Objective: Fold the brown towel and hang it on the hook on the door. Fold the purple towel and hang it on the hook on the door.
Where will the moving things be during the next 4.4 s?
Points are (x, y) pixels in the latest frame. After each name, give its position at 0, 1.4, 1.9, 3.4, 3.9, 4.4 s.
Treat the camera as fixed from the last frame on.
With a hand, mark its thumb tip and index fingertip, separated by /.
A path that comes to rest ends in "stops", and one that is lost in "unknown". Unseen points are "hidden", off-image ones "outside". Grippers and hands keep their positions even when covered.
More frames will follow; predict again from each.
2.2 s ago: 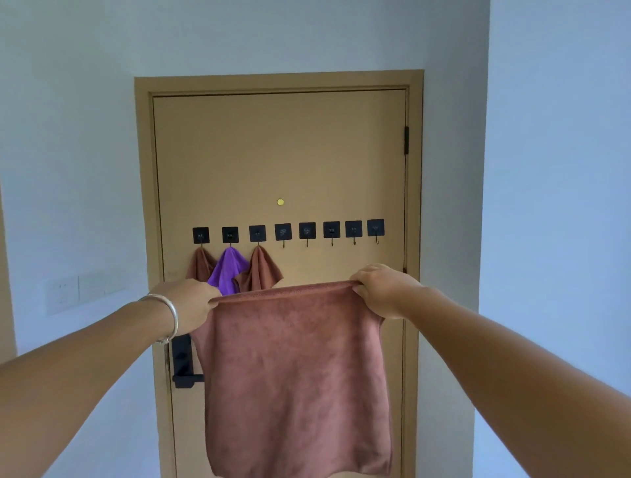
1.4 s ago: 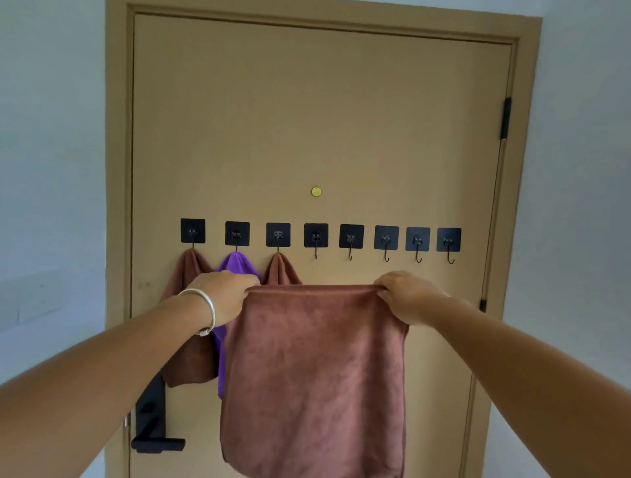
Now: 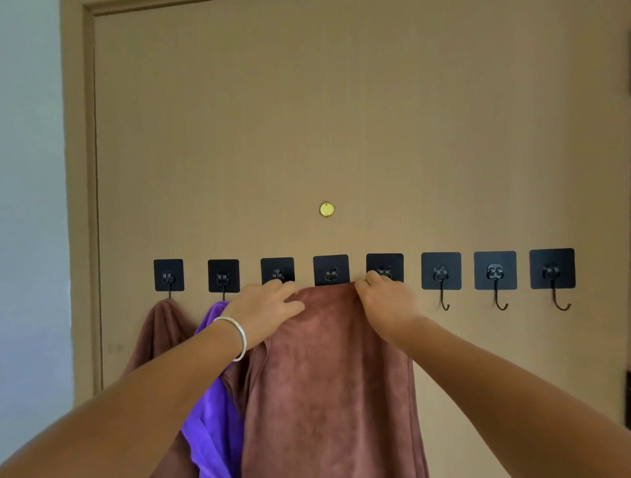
brown towel: (330, 384) (328, 447) (328, 447) hidden hidden hidden
left hand: (266, 326)/(292, 313) (386, 317)/(386, 315) (549, 390)/(541, 358) unknown
right hand: (373, 295)/(360, 286) (417, 371)/(407, 355) outside/(628, 391) unknown

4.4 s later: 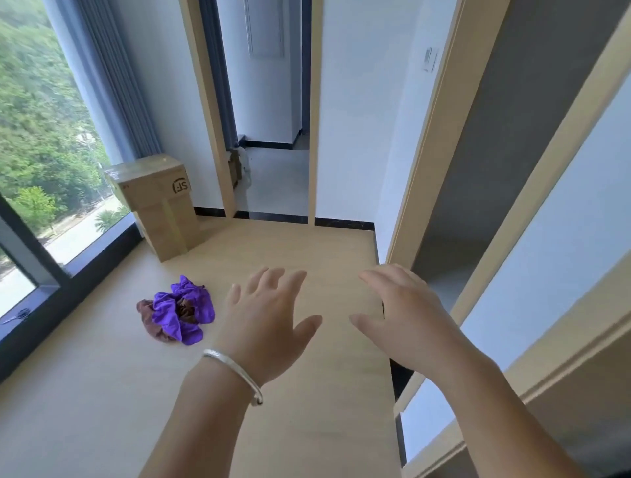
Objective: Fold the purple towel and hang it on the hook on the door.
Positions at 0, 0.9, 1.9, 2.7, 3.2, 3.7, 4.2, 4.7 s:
left hand: (321, 307)/(304, 259) (337, 173)/(330, 153) (312, 115)/(308, 105) (244, 110)/(233, 102) (204, 121)/(188, 116) (153, 143)/(134, 143) (157, 179)/(144, 186) (175, 227)/(168, 236)
right hand: (350, 307)/(356, 264) (351, 175)/(357, 158) (323, 120)/(325, 110) (252, 111)/(246, 103) (209, 119)/(197, 114) (166, 138)/(149, 135) (158, 172)/(141, 175) (171, 221)/(157, 229)

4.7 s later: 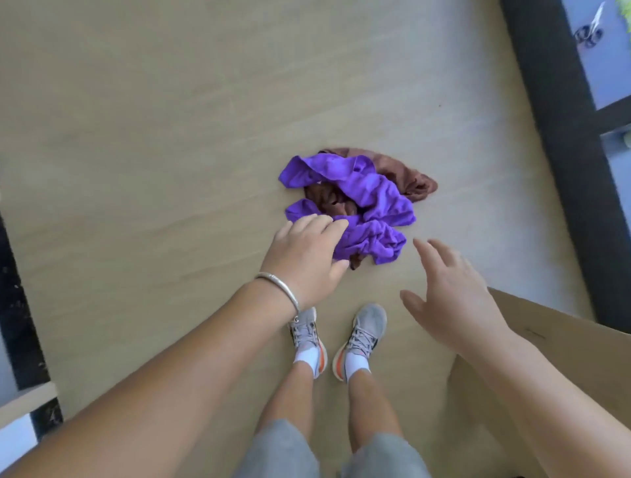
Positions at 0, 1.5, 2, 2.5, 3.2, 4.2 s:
purple towel: (367, 239) (276, 190) (172, 186) (170, 208) (212, 195) (159, 220)
left hand: (346, 257)/(344, 215) (222, 170)/(223, 159) (115, 184)/(93, 159) (185, 274)/(176, 257) (241, 209)/(235, 193) (139, 270)/(144, 274)
right hand: (402, 289)/(417, 233) (307, 182)/(292, 164) (163, 257)/(146, 241) (251, 269)/(244, 254) (278, 210)/(272, 197) (232, 222)/(234, 225)

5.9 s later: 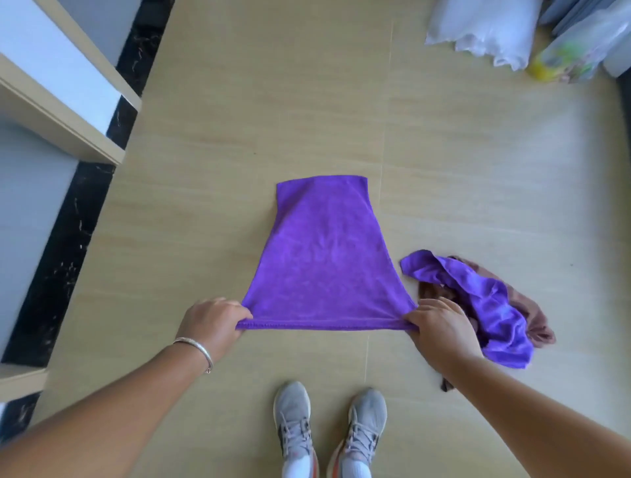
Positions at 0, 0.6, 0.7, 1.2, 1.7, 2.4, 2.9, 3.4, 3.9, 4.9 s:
purple towel: (325, 261) (321, 309) (322, 296) (322, 278) (322, 248) (318, 246) (332, 279) hidden hidden hidden
left hand: (246, 320)/(250, 316) (273, 294)/(268, 294) (271, 265)/(269, 269) (310, 325)/(309, 301) (299, 293)/(299, 270) (278, 284)/(279, 278) (255, 252)/(249, 256) unknown
right hand: (408, 335)/(412, 334) (374, 292)/(378, 290) (369, 265)/(372, 258) (344, 316)/(340, 295) (348, 297)/(344, 270) (356, 280)/(359, 267) (404, 257)/(405, 247) unknown

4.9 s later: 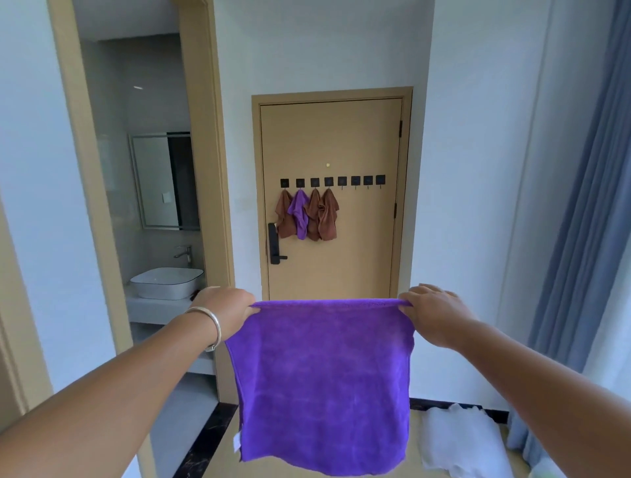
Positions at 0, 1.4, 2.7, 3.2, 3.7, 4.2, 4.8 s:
purple towel: (323, 382) (326, 253) (340, 219) (338, 209) (342, 204) (342, 211) (341, 212)
left hand: (260, 300)/(245, 316) (300, 224)/(294, 229) (322, 200)/(322, 203) (319, 196)/(324, 196) (334, 186)/(334, 183) (340, 202)/(339, 201) (340, 195)/(341, 192)
right hand: (401, 301)/(401, 306) (361, 226)/(364, 232) (363, 200)/(363, 203) (361, 193)/(356, 194) (353, 185)/(350, 183) (347, 202)/(345, 198) (349, 204)/(348, 197)

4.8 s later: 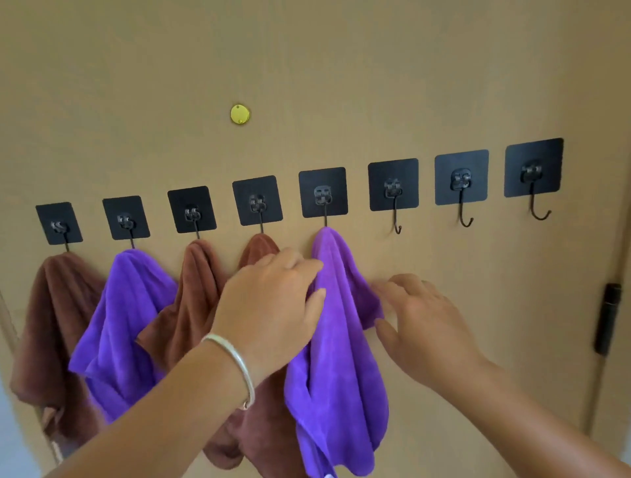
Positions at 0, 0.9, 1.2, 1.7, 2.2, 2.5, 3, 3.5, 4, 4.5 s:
left hand: (323, 285)/(325, 260) outside unknown
right hand: (378, 317)/(367, 277) outside unknown

